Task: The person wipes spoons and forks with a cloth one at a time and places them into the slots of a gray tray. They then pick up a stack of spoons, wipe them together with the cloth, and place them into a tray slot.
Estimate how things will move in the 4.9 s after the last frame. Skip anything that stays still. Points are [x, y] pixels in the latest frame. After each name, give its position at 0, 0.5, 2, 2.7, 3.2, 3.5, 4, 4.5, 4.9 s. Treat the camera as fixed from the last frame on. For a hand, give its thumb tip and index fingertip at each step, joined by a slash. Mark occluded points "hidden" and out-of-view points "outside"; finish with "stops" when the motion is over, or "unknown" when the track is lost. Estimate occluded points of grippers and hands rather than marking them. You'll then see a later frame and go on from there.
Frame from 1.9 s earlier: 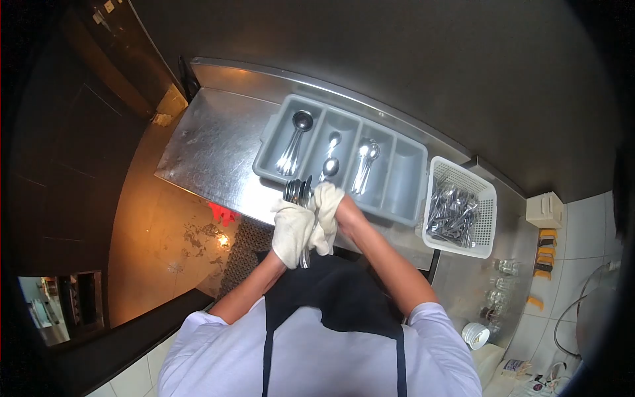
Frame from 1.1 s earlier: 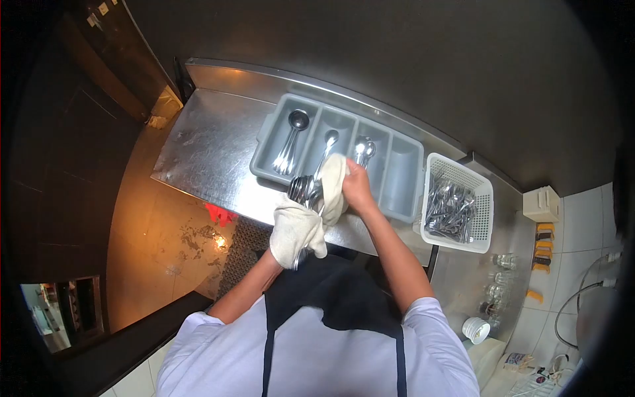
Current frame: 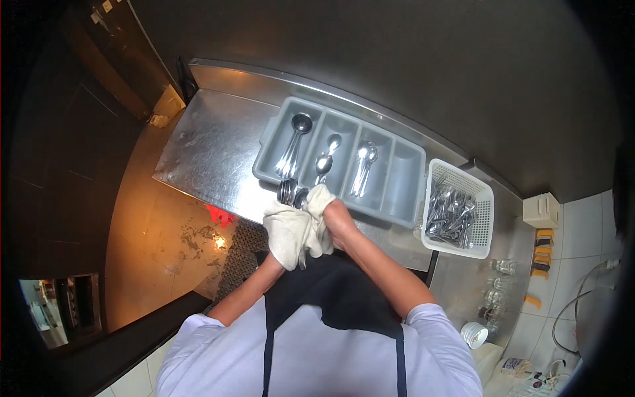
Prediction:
white cloth: [298, 226] [301, 224] [305, 221] [302, 225] [316, 226] [326, 223] [329, 221] [325, 222] [322, 225]
bunch of steel spoons: [292, 195] [294, 195] [298, 197] [295, 192] [316, 193] [324, 190] stops
small steel spoon: [322, 169] [333, 154] hidden hidden hidden hidden hidden hidden hidden
steel spoon: hidden hidden hidden hidden [345, 172] [367, 161] hidden hidden hidden
steel spoon: hidden hidden hidden hidden hidden hidden [350, 207] [342, 197] [357, 177]
left hand: [308, 228]/[301, 228] [302, 222]/[299, 224] [311, 243]/[305, 240] [321, 231]/[319, 229] [325, 238]/[319, 233] [337, 235]/[334, 232] [336, 235]/[331, 229] [337, 227]/[330, 235] [333, 226]/[329, 231]
right hand: [315, 196]/[307, 196] [315, 194]/[310, 186] [343, 160]/[337, 159] [312, 197]/[307, 189] [335, 195]/[327, 192] [348, 187]/[342, 182] [369, 179]/[362, 175] [356, 180]/[345, 180] [349, 201]/[339, 193]

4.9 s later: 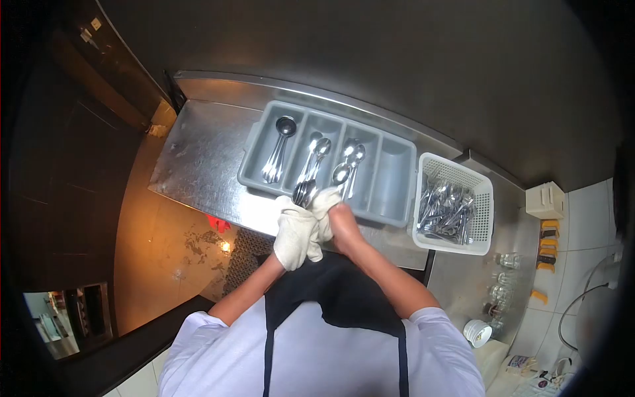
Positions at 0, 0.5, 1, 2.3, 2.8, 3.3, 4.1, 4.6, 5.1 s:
white cloth: [304, 228] [308, 227] [315, 230] [309, 225] [292, 225] [287, 226] [302, 227] [299, 229] [305, 231]
bunch of steel spoons: [305, 195] [306, 192] [311, 196] [309, 196] [286, 193] [280, 199] [306, 195] [300, 193] [306, 189]
steel spoon: [339, 178] [356, 160] hidden hidden hidden hidden hidden hidden hidden
steel spoon: hidden hidden hidden hidden hidden hidden hidden [330, 170] [340, 159]
left hand: [313, 229]/[309, 235] [314, 212]/[316, 225] [316, 207]/[326, 212] [326, 212]/[333, 220] [302, 219]/[304, 227] [303, 221]/[304, 230] [315, 217]/[306, 231] [311, 212]/[309, 221] [322, 225]/[317, 235]
right hand: [331, 202]/[322, 195] [331, 187]/[323, 190] [338, 190]/[326, 187] [327, 185]/[323, 186] [304, 197]/[298, 200] [294, 184]/[289, 188] [327, 192]/[321, 188] [326, 193]/[318, 196] [319, 195]/[314, 191]

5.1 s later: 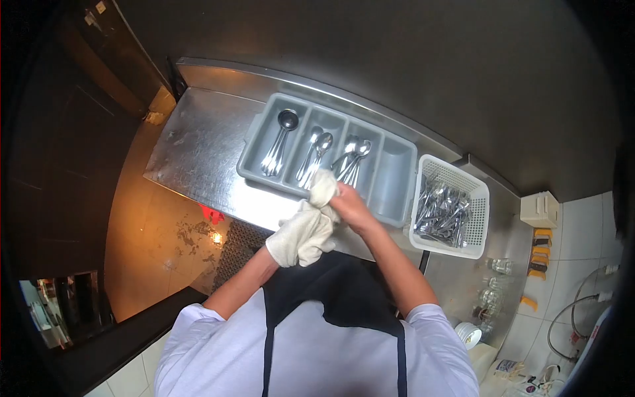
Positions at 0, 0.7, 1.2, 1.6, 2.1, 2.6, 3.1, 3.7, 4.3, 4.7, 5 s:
white cloth: [306, 226] [302, 226] [306, 217] [300, 221] [297, 216] [236, 218] [329, 268] [358, 278] [397, 239] [396, 233] [424, 218]
left hand: [323, 221]/[318, 231] [317, 214]/[312, 219] [313, 210]/[313, 220] [311, 213]/[314, 223] [294, 183]/[309, 218] [265, 194]/[228, 198] [345, 242]/[320, 253] [372, 251]/[355, 256] [414, 228]/[408, 223] [411, 225]/[415, 225] [440, 207]/[448, 205]
right hand: [321, 191]/[316, 187] [323, 191]/[314, 192] [345, 177]/[334, 177] [342, 181]/[332, 179] [348, 191]/[337, 193] [417, 208]/[416, 208] [427, 194]/[430, 197] [450, 213]/[449, 210] [452, 241]/[451, 233] [465, 236]/[465, 232] [481, 228]/[476, 226]

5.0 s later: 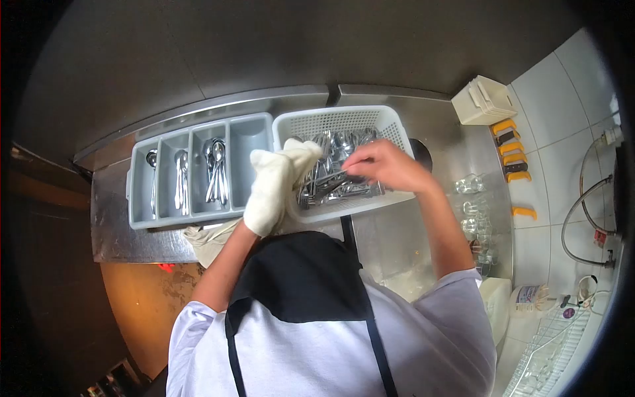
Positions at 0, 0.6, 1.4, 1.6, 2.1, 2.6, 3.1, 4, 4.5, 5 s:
white cloth: [268, 194] [245, 223] [220, 213] [244, 205] [245, 208] [241, 208] [255, 204] [225, 212] [248, 200] [241, 210]
bunch of mixed steel spoons: hidden [252, 174] [216, 169] [241, 163] [252, 161] [248, 164] [274, 163] [224, 170] [258, 159] [248, 166]
left hand: [287, 170]/[294, 163] [267, 212]/[263, 214] [228, 181]/[241, 206] [265, 186]/[262, 193] [264, 181]/[265, 171] [254, 177]/[256, 175] [275, 176]/[283, 175] [226, 182]/[232, 181] [256, 168]/[265, 172] [239, 178]/[251, 174]
right hand: [352, 169]/[347, 169] [353, 147]/[356, 139] [346, 113]/[347, 109] [338, 104]/[338, 97] [345, 149]/[348, 146] [365, 128]/[365, 127] [306, 131]/[301, 131] [352, 115]/[352, 114] [298, 122]/[294, 123] [306, 171]/[308, 163]

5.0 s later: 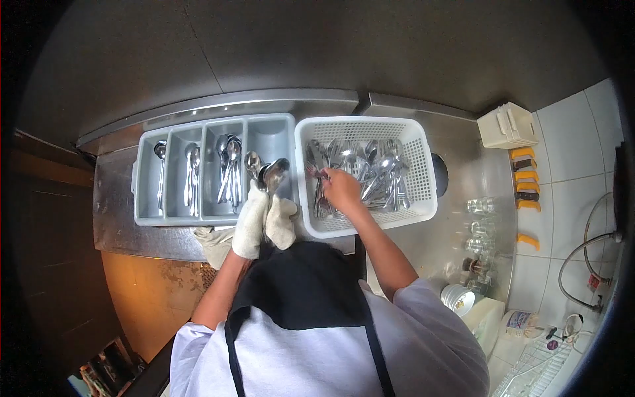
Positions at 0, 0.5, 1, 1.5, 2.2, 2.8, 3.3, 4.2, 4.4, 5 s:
white cloth: [258, 224] [254, 228] [245, 224] [270, 221] [264, 223] [260, 231] [255, 230] [267, 228] [261, 232] [259, 229]
bunch of mixed steel spoons: [268, 177] [264, 179] [243, 179] [284, 176] [273, 178] [260, 181] [257, 180] [284, 181] [270, 181] [263, 180]
left hand: [258, 191]/[271, 185] [254, 193]/[271, 189] [260, 200]/[261, 198] [279, 188]/[294, 195] [277, 189]/[289, 203] [273, 204]/[276, 209] [265, 203]/[270, 204] [287, 204]/[294, 206] [278, 204]/[283, 208] [271, 205]/[282, 201]
right hand: [325, 181]/[327, 172] [346, 159]/[346, 153] [359, 142]/[361, 142] [335, 151]/[331, 146] [391, 130]/[392, 131] [391, 154]/[393, 144] [402, 150]/[402, 145] [378, 167]/[391, 157] [390, 156]/[400, 151] [375, 157]/[377, 155]

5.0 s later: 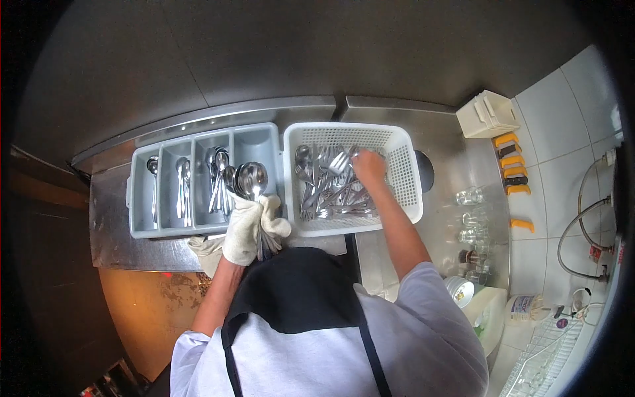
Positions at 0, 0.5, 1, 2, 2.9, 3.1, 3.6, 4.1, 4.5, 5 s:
white cloth: [248, 230] [237, 237] [239, 237] [287, 231] [267, 237] [278, 241] [259, 247] [256, 246] [246, 245] [268, 228]
bunch of mixed steel spoons: [249, 183] [238, 190] [241, 191] [291, 184] [278, 190] [293, 196] [263, 199] [258, 198] [246, 197] [279, 181]
large steel spoon: hidden hidden hidden hidden hidden hidden hidden hidden [375, 165] [384, 154]
left hand: [258, 206]/[268, 202] [249, 211]/[260, 208] [253, 213]/[263, 211] [302, 209]/[305, 206] [282, 207]/[287, 211] [297, 213]/[301, 221] [276, 221]/[275, 226] [271, 223]/[271, 233] [260, 220]/[261, 226] [286, 211]/[283, 207]
right hand: [357, 158]/[360, 156] [358, 161]/[354, 147] [360, 156]/[360, 149] [311, 173]/[316, 158] [360, 164]/[357, 159] [332, 168]/[331, 162] [362, 178]/[368, 173] [374, 153]/[374, 144] [374, 143]/[377, 142] [408, 129]/[401, 128]

